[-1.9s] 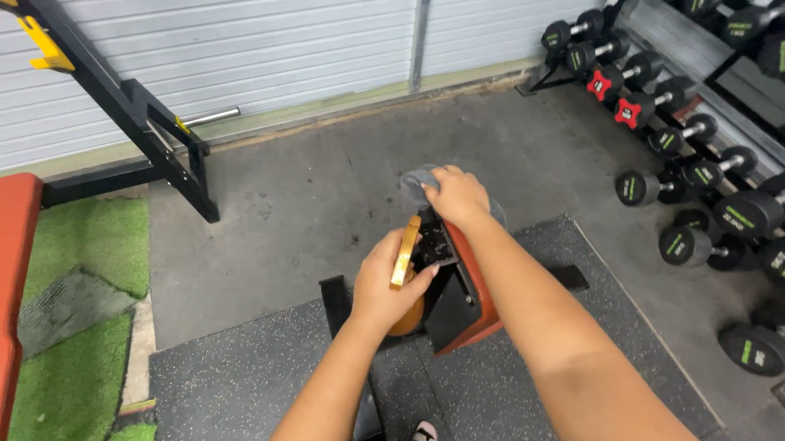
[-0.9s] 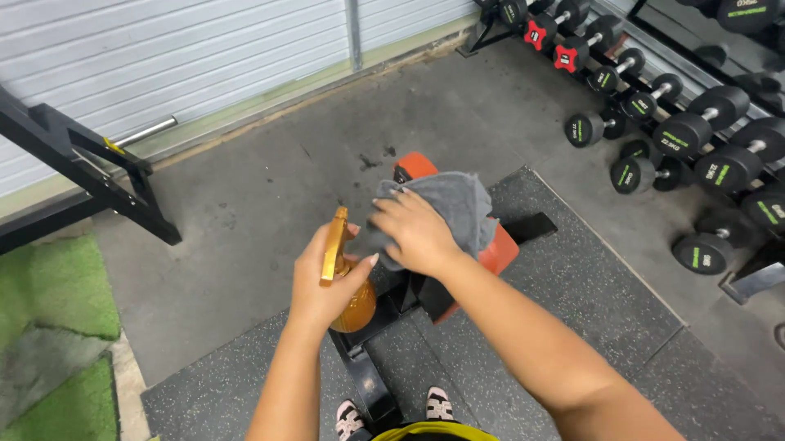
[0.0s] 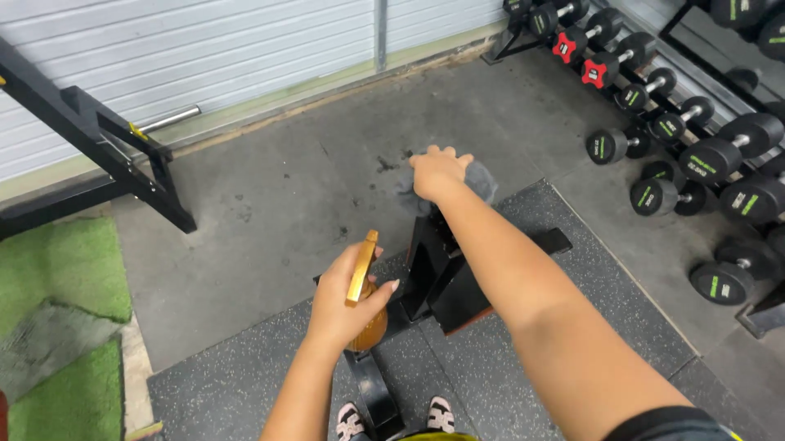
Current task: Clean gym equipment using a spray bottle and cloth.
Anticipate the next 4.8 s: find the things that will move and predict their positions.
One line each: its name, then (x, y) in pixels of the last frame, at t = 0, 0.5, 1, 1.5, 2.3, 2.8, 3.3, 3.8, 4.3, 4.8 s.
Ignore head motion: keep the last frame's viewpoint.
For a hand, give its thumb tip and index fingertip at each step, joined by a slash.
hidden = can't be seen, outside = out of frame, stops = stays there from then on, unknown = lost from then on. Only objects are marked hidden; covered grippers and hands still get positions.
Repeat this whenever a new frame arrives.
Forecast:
gold spray bottle: (364, 304) (373, 298) (380, 295) (419, 292) (462, 294) (478, 292) (534, 297) (579, 300) (623, 267) (592, 244)
gray cloth: (464, 184) (443, 184) (536, 231) (466, 223) (459, 200) (513, 233) (506, 208) (455, 162) (505, 278) (454, 156)
left hand: (393, 285)/(377, 247) (402, 281)/(385, 246) (406, 280)/(393, 242) (439, 276)/(431, 241) (478, 277)/(474, 239) (494, 271)/(497, 237) (547, 278)/(529, 227) (580, 274)/(580, 244) (619, 242)/(593, 203) (579, 211)/(554, 190)
right hand: (425, 180)/(414, 164) (454, 202)/(460, 170) (528, 257)/(541, 233) (472, 247)/(484, 212) (474, 234)/(468, 197) (522, 259)/(531, 231) (516, 230)/(520, 195) (470, 166)/(460, 155) (511, 282)/(490, 274) (474, 154)/(453, 158)

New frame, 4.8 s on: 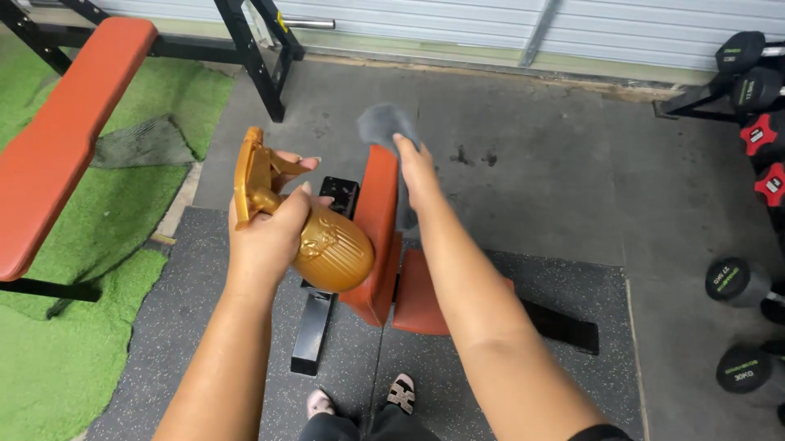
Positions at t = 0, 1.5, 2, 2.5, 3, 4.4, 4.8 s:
gold spray bottle: (307, 227) (374, 291) (385, 277) (391, 270) (384, 300) (380, 306) (336, 323)
gray cloth: (388, 132) (362, 151) (389, 207) (380, 171) (388, 246) (379, 199) (356, 223)
left hand: (305, 190)/(294, 159) (384, 276)/(376, 246) (390, 266)/(370, 244) (382, 260)/(369, 248) (352, 295)/(330, 296) (381, 296)/(380, 265) (340, 311)/(343, 280)
right hand: (397, 137)/(399, 138) (368, 175)/(376, 145) (392, 180)/(384, 183) (385, 178)/(380, 166) (392, 230)/(385, 233) (379, 227)/(386, 202) (355, 250)/(363, 221)

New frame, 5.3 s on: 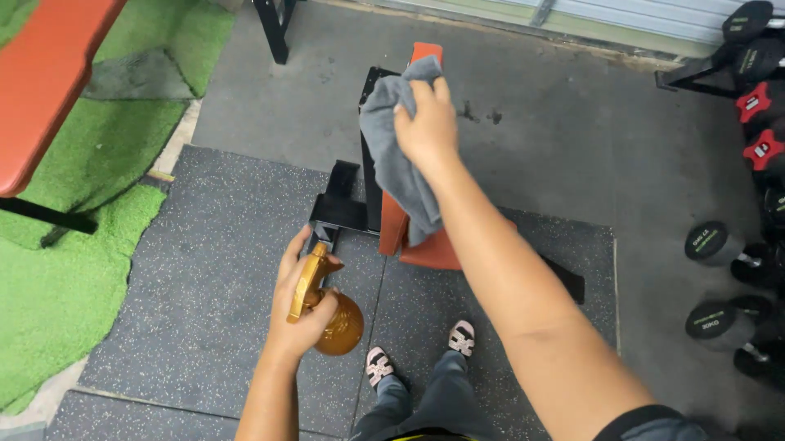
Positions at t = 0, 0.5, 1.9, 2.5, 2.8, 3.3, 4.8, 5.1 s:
gold spray bottle: (328, 306) (331, 314) (391, 323) (407, 315) (397, 315) (405, 314) (400, 298) (398, 302)
gray cloth: (395, 141) (412, 187) (430, 289) (445, 181) (403, 266) (409, 179) (416, 254) (407, 279)
left hand: (332, 293)/(335, 263) (337, 301)/(336, 271) (398, 329)/(387, 299) (415, 312)/(406, 287) (406, 309)/(397, 287) (408, 309)/(403, 287) (404, 291)/(404, 273) (401, 297)/(403, 277)
right hand: (401, 110)/(411, 82) (386, 219)/(385, 210) (407, 294)/(407, 291) (449, 195)/(438, 184) (400, 259)/(392, 258) (411, 182)/(405, 178) (385, 282)/(380, 259) (387, 321)/(376, 311)

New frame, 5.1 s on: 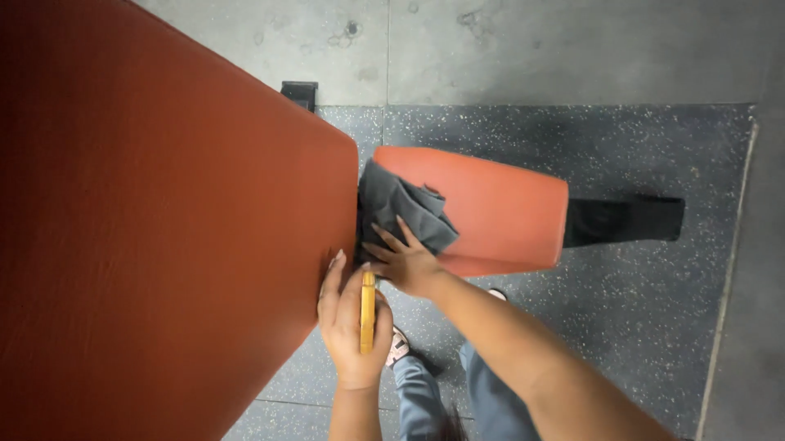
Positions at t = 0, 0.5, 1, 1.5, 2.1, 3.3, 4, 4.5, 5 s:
gold spray bottle: (369, 314) (362, 309) (356, 288) (385, 213) (386, 223) (403, 213) (415, 206) stops
gray cloth: (401, 211) (519, 186) (396, 164) (516, 171) (446, 150) (555, 167) (550, 156) (538, 180) (510, 232)
left hand: (375, 297)/(365, 269) (368, 291)/(358, 267) (363, 276)/(346, 249) (388, 200)/(373, 178) (387, 210)/(372, 188) (405, 203)/(391, 179) (416, 196)/(402, 169) (417, 190)/(403, 166) (422, 192)/(406, 163)
right hand: (391, 279)/(373, 270) (477, 228)/(475, 198) (375, 206)/(365, 152) (498, 217)/(502, 183) (414, 169)/(409, 136) (525, 197)/(550, 157) (544, 139)/(570, 131) (514, 217)/(539, 187) (530, 219)/(547, 233)

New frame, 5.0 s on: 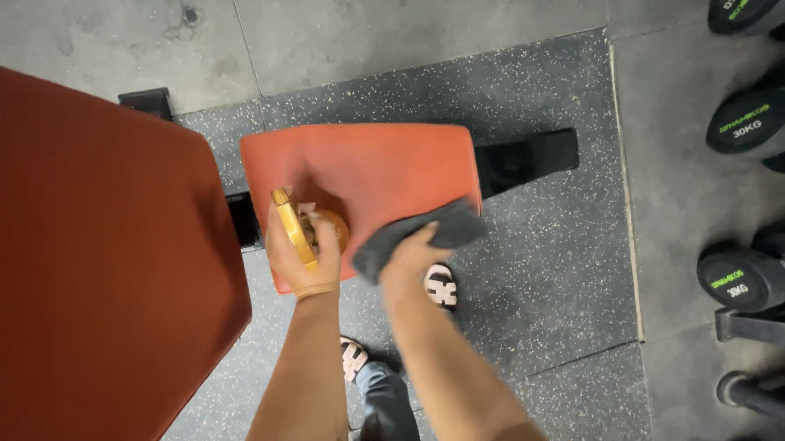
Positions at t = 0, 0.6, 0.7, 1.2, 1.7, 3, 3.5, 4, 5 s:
gold spray bottle: (309, 229) (315, 224) (314, 223) (314, 219) (316, 222) (352, 165) stops
gray cloth: (417, 235) (307, 262) (308, 263) (438, 218) (475, 149) (426, 192) (393, 183) (399, 172) (435, 161)
left hand: (312, 217)/(287, 188) (321, 210)/(295, 181) (320, 210)/(295, 181) (318, 207)/(292, 177) (321, 210)/(291, 179) (357, 149)/(343, 115) (359, 160)/(347, 128) stops
right hand: (434, 220)/(452, 231) (342, 253)/(341, 261) (341, 255)/(337, 259) (430, 212)/(438, 206) (446, 184)/(476, 157) (418, 233)/(435, 197) (390, 167)/(392, 135) (401, 204)/(415, 170) (422, 175)/(433, 164)

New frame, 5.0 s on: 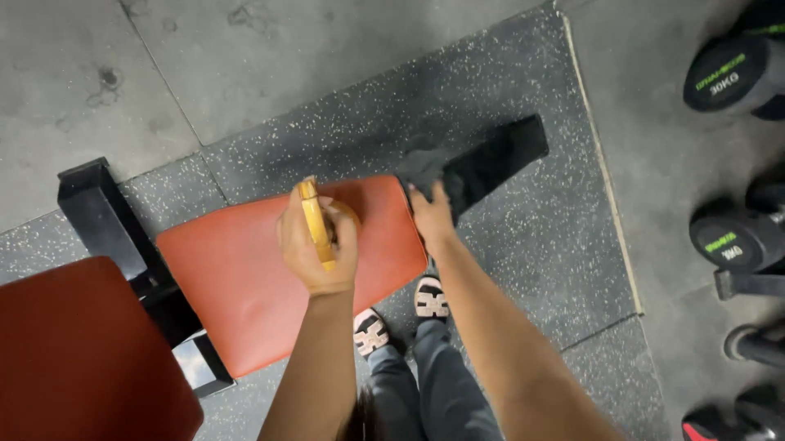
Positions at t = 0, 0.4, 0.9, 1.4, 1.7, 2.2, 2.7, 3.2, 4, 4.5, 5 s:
gold spray bottle: (326, 224) (328, 229) (443, 198) (435, 215) (398, 189) (373, 168) (387, 184) (408, 191) (402, 169) (408, 197) (376, 171)
gray cloth: (427, 174) (425, 195) (445, 171) (462, 160) (468, 144) (447, 153) (409, 178) (416, 181) (481, 165) (429, 213) (402, 224)
left hand: (329, 211)/(310, 182) (335, 213)/(312, 189) (441, 190)/(438, 170) (436, 211)/(429, 188) (396, 181)/(376, 156) (375, 164)/(361, 137) (388, 183)/(375, 150) (414, 186)/(410, 156) (409, 163)/(415, 137) (412, 200)/(414, 164) (379, 167)/(337, 121)
right hand: (414, 192)/(426, 176) (414, 216)/(425, 204) (433, 173)/(456, 158) (456, 163)/(477, 157) (459, 144)/(477, 143) (432, 163)/(453, 154) (388, 203)/(406, 181) (409, 189)/(429, 190) (475, 172)/(465, 165) (439, 200)/(420, 180) (393, 233)/(393, 227)

